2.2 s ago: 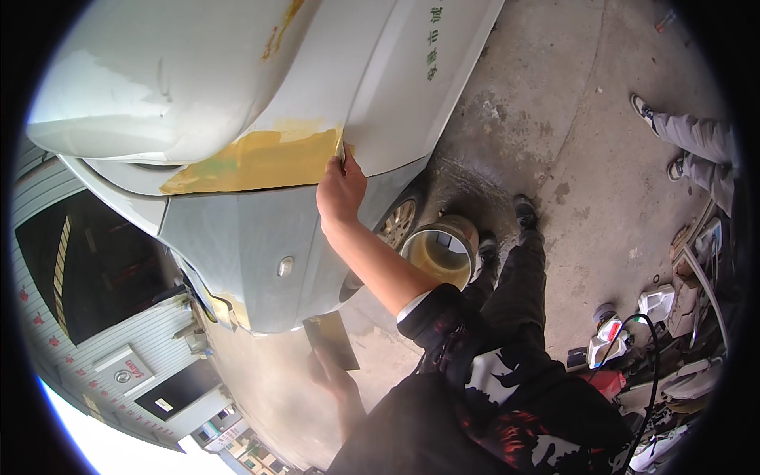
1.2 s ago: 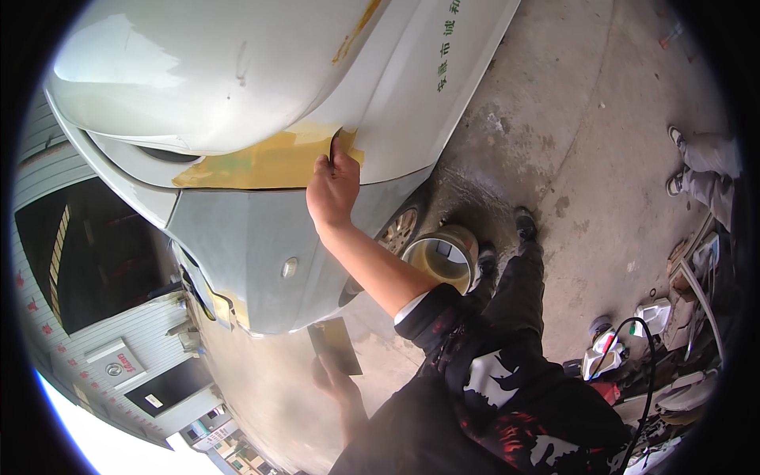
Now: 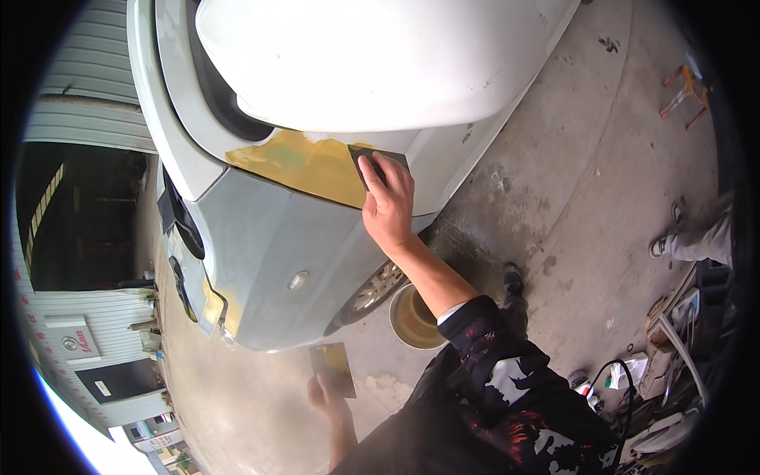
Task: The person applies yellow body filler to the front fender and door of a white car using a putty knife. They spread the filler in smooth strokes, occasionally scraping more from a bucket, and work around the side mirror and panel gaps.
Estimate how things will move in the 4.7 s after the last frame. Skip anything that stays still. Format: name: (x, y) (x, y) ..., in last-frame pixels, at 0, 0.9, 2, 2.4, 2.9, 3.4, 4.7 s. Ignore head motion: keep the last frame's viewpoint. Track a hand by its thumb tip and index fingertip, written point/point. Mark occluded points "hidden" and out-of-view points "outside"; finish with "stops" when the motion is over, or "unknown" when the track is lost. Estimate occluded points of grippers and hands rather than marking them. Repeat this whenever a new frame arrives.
rectangular metal filler spreader: (378, 166) (345, 268) (350, 147) (359, 146) (341, 191) (359, 183) (368, 195)
wide metal scraper with yellow filler: (332, 369) (310, 284) (259, 223) (257, 224) stops
left hand: (318, 373)/(327, 375) (291, 302)/(298, 293) (234, 240)/(241, 244) stops
right hand: (370, 191)/(357, 162) (349, 302)/(318, 295) (356, 165)/(343, 140) (366, 164)/(354, 140) (346, 211)/(325, 186) (363, 198)/(344, 174) (378, 207)/(365, 183)

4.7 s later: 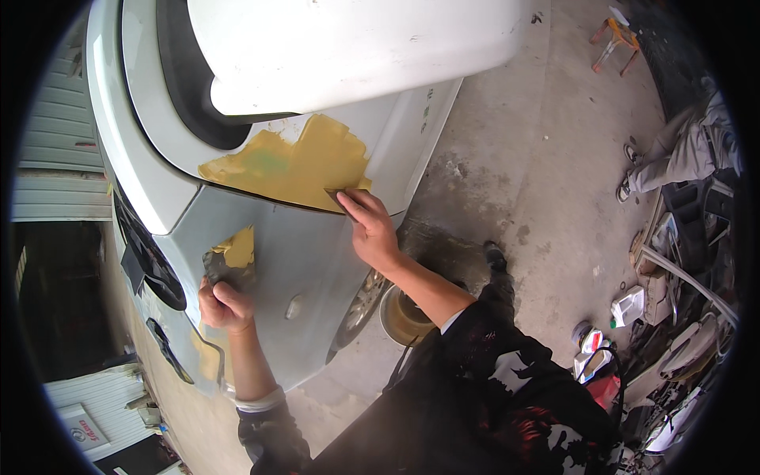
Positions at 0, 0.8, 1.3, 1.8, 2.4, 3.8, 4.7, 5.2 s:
rectangular metal filler spreader: (346, 199) (382, 189) (371, 184) (336, 169) (329, 155) (323, 198) (347, 140) (348, 168)
left hand: (213, 281)/(221, 284) (212, 278)/(220, 284) (213, 280)/(219, 282) (213, 275)/(219, 277) (220, 271)/(225, 276) (224, 271)/(228, 276) stops
right hand: (358, 210)/(342, 187) (381, 179)/(376, 179) (365, 171)/(360, 170) (328, 175)/(327, 158) (324, 169)/(329, 143) (335, 213)/(308, 187) (353, 153)/(346, 129) (351, 183)/(341, 154)

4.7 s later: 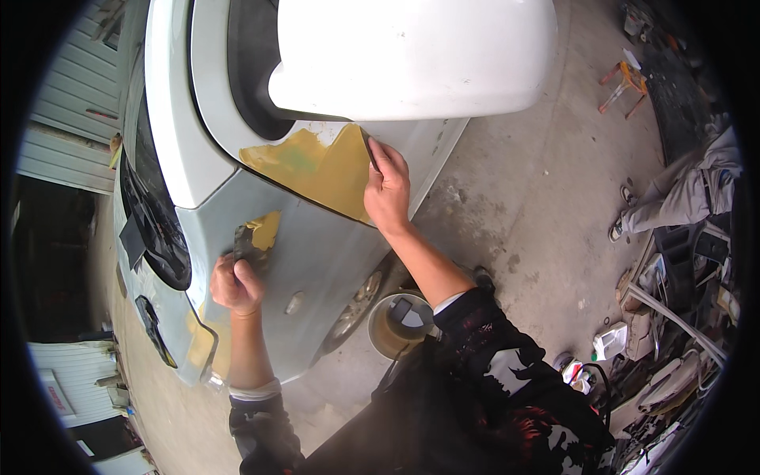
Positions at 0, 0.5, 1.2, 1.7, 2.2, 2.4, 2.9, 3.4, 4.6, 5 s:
rectangular metal filler spreader: (369, 152) (368, 177) (360, 184) (365, 158) (353, 151) (357, 149) (365, 155) (351, 153) (388, 232) (369, 185)
wide metal scraper with yellow filler: (255, 239) (260, 238) (265, 234) (270, 234) (271, 234) (269, 235) (271, 233) (273, 234) (336, 267) (239, 226)
left hand: (236, 257)/(239, 263) (239, 253)/(241, 260) (244, 250)/(246, 261) (245, 250)/(247, 260) (247, 252)/(248, 261) (248, 251)/(248, 261) (248, 251)/(249, 261) (250, 250)/(250, 262) (311, 284)/(314, 282) (224, 243)/(229, 250)
right hand: (373, 165)/(370, 141) (369, 192)/(364, 163) (376, 197)/(342, 180) (369, 173)/(341, 173) (362, 161)/(331, 161) (366, 158)/(333, 156) (372, 165)/(339, 165) (360, 166)/(329, 164) (395, 257)/(354, 264) (375, 206)/(336, 205)

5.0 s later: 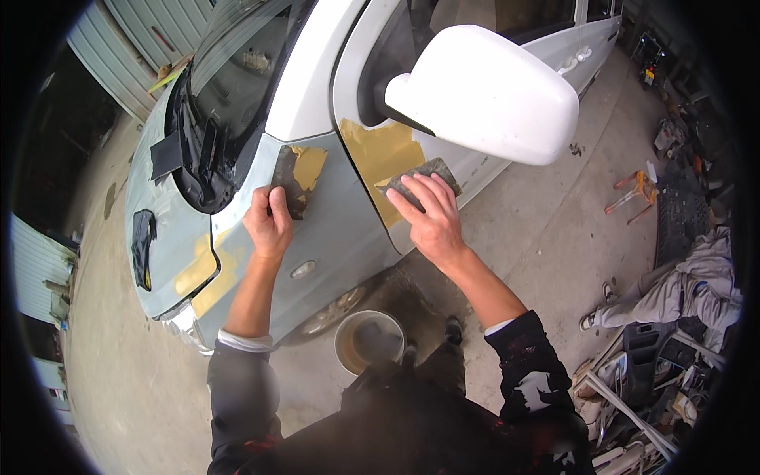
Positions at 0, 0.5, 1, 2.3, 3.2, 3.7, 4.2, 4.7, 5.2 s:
rectangular metal filler spreader: (419, 188) (399, 159) (393, 149) (394, 149) (398, 167) (395, 167) (393, 155) stops
wide metal scraper with yellow filler: (298, 178) (310, 184) stops
left hand: (280, 186)/(279, 194) (282, 192)/(282, 198) (284, 192)/(284, 199) (286, 193)/(285, 200) (288, 193)/(287, 200) stops
right hand: (416, 206)/(391, 192) (394, 176)/(371, 165) (390, 167)/(365, 155) (389, 166)/(367, 152) (393, 184)/(370, 168) (393, 185)/(368, 174) (388, 174)/(366, 152) (392, 175)/(367, 156) (381, 179)/(362, 153)

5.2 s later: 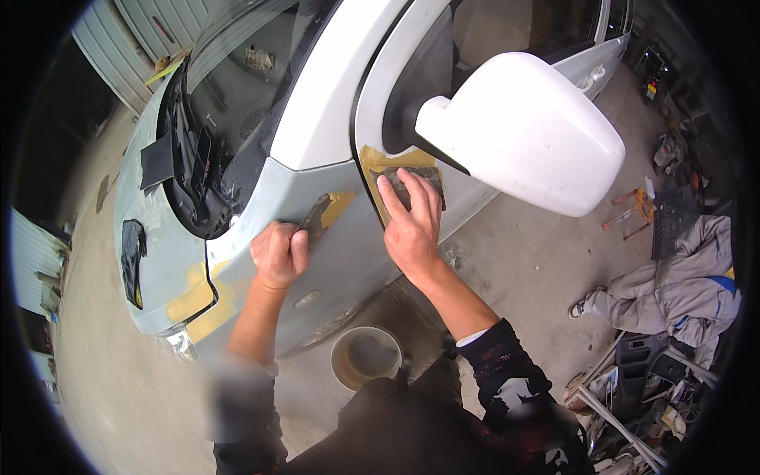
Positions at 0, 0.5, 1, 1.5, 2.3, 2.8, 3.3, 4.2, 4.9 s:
rectangular metal filler spreader: (408, 189) (397, 183) (399, 189) (428, 200) (425, 222) (426, 230) (418, 213) (443, 317) (415, 255)
wide metal scraper with yellow filler: (325, 214) (328, 212) (327, 215) (328, 212) (330, 211) (330, 210) (330, 211) (413, 325) (364, 359)
left hand: (299, 225)/(295, 233) (299, 226)/(296, 234) (298, 226)/(295, 234) (300, 222)/(297, 231) (300, 223)/(296, 233) (301, 223)/(296, 231) (302, 223)/(297, 233) (383, 329)/(383, 331) (343, 362)/(361, 368)
right hand: (397, 208)/(380, 180) (386, 206)/(368, 175) (393, 207)/(371, 179) (424, 218)/(401, 201) (419, 238)/(400, 228) (421, 243)/(402, 233) (409, 228)/(390, 219) (439, 326)/(424, 302) (414, 248)/(416, 245)

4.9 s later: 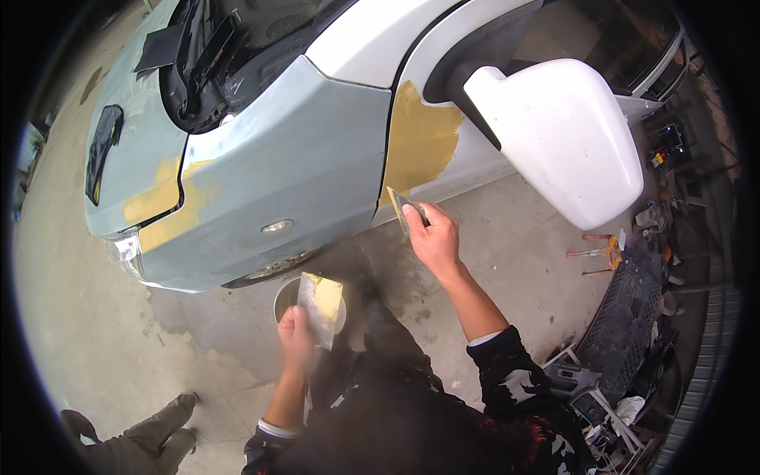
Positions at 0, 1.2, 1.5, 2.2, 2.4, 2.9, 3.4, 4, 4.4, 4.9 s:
rectangular metal filler spreader: (405, 211) (407, 192) (417, 145) (421, 138) (420, 143) (418, 154) (412, 162) (414, 149) (413, 152) (417, 139)
left hand: (297, 305)/(314, 316) (299, 316)/(311, 332) (301, 314)/(312, 329) (303, 312)/(317, 323) (303, 314)/(316, 328) (308, 312)/(321, 325) (306, 314)/(317, 329) stops
right hand: (407, 204)/(409, 202) (408, 169)/(418, 184) (419, 128)/(419, 129) (422, 122)/(423, 127) (421, 125)/(422, 135) (420, 133)/(426, 149) (415, 139)/(423, 157) (417, 134)/(422, 145) (416, 138)/(422, 145) (418, 123)/(425, 134)

